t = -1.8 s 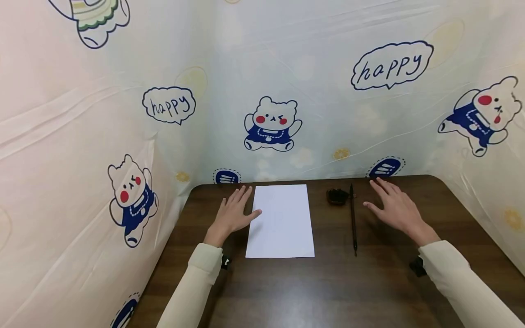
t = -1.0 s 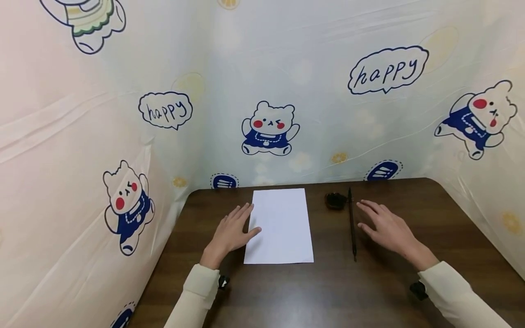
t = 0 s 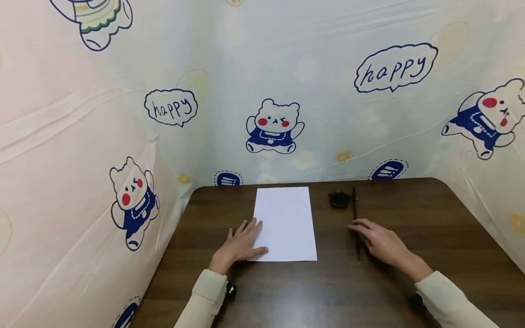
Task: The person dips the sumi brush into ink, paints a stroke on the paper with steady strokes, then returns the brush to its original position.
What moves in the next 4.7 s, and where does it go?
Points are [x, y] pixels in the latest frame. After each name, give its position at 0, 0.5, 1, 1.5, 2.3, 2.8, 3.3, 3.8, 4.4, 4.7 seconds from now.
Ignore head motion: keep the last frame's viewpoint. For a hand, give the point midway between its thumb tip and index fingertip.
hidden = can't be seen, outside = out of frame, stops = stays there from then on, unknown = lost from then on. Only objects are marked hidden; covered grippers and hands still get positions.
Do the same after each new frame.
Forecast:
dark sumi brush: [356, 222] [356, 223] [356, 222] [355, 223] [353, 220] [355, 215] [358, 206] [362, 197] [364, 188] [363, 186]
right hand: [350, 234] [348, 234] [348, 234] [348, 235] [347, 227] [348, 220] [352, 210] [354, 200] [352, 190] [353, 187]

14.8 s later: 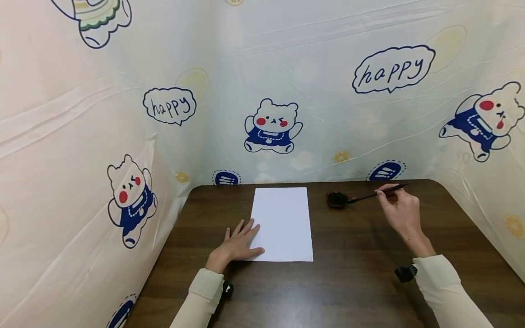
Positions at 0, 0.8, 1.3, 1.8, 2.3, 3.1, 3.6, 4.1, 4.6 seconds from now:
dark sumi brush: [377, 193] [378, 189] [370, 185] [362, 183] [351, 180] [330, 179] [320, 178] [309, 181] [299, 183]
right hand: [373, 190] [373, 187] [364, 183] [356, 181] [343, 179] [323, 177] [312, 177] [302, 179] [292, 181]

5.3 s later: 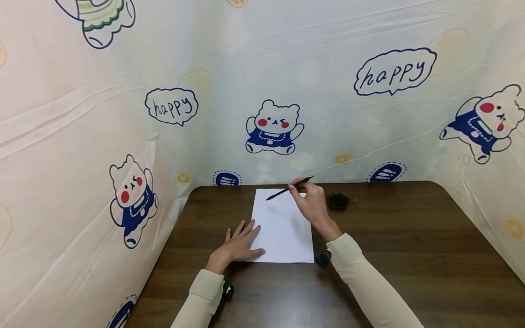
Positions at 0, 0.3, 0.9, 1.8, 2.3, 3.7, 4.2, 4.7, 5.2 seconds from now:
dark sumi brush: [290, 188] [287, 189] [283, 193] [281, 199] [281, 200] [294, 201] [299, 200] [303, 201] [307, 201]
right hand: [282, 186] [279, 188] [275, 192] [273, 198] [273, 199] [287, 198] [291, 198] [297, 198] [301, 198]

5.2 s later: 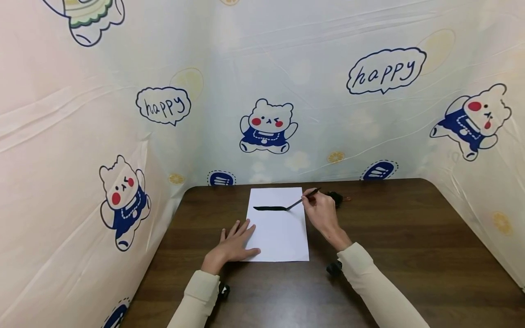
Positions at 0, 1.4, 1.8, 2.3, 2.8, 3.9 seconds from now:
dark sumi brush: [302, 200] [317, 199] [317, 198] [319, 198] [321, 197] [337, 190]
right hand: [296, 197] [310, 197] [311, 197] [313, 197] [316, 196] [329, 189]

